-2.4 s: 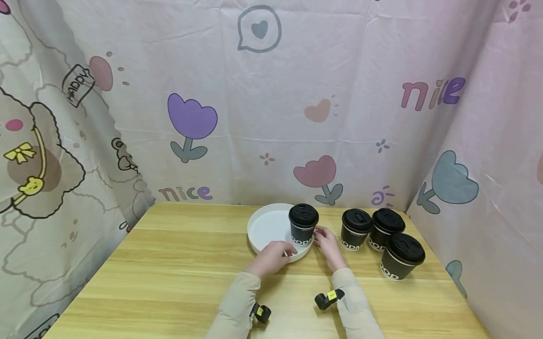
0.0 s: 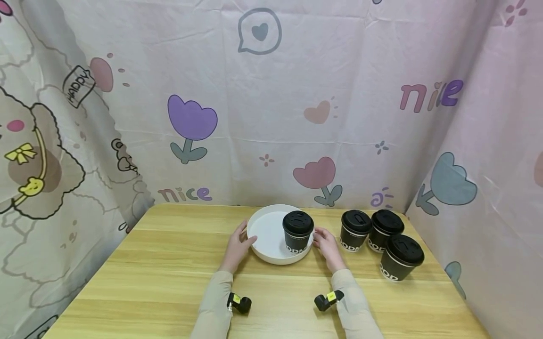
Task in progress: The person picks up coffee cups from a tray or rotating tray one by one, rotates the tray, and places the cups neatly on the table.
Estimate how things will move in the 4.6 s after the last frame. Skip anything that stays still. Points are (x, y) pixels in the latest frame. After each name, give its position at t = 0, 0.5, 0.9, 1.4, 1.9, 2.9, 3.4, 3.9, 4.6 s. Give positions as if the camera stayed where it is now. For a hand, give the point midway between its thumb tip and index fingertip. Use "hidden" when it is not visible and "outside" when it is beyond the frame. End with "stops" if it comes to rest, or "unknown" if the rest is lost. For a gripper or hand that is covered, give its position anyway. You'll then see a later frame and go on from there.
black lidded coffee cup: (298, 232) (298, 232) (298, 232) (298, 232) (296, 232) (299, 228) (305, 226) (316, 233) (342, 250)
right hand: (310, 233) (313, 228) (313, 213) (294, 216) (288, 223) (291, 220) (297, 218) (308, 226) (336, 243)

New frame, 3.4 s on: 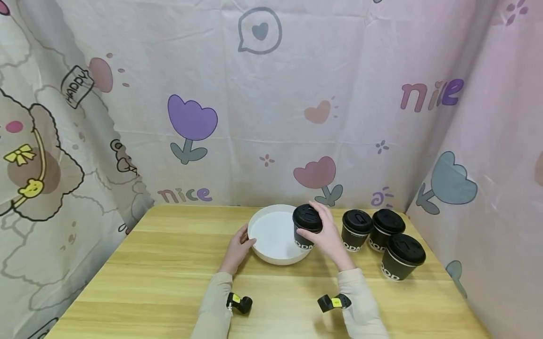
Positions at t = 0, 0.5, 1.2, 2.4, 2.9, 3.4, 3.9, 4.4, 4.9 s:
black lidded coffee cup: (306, 226) (317, 233) (343, 250) (362, 257) stops
right hand: (298, 218) (309, 226) (338, 243) (354, 245) (355, 246) stops

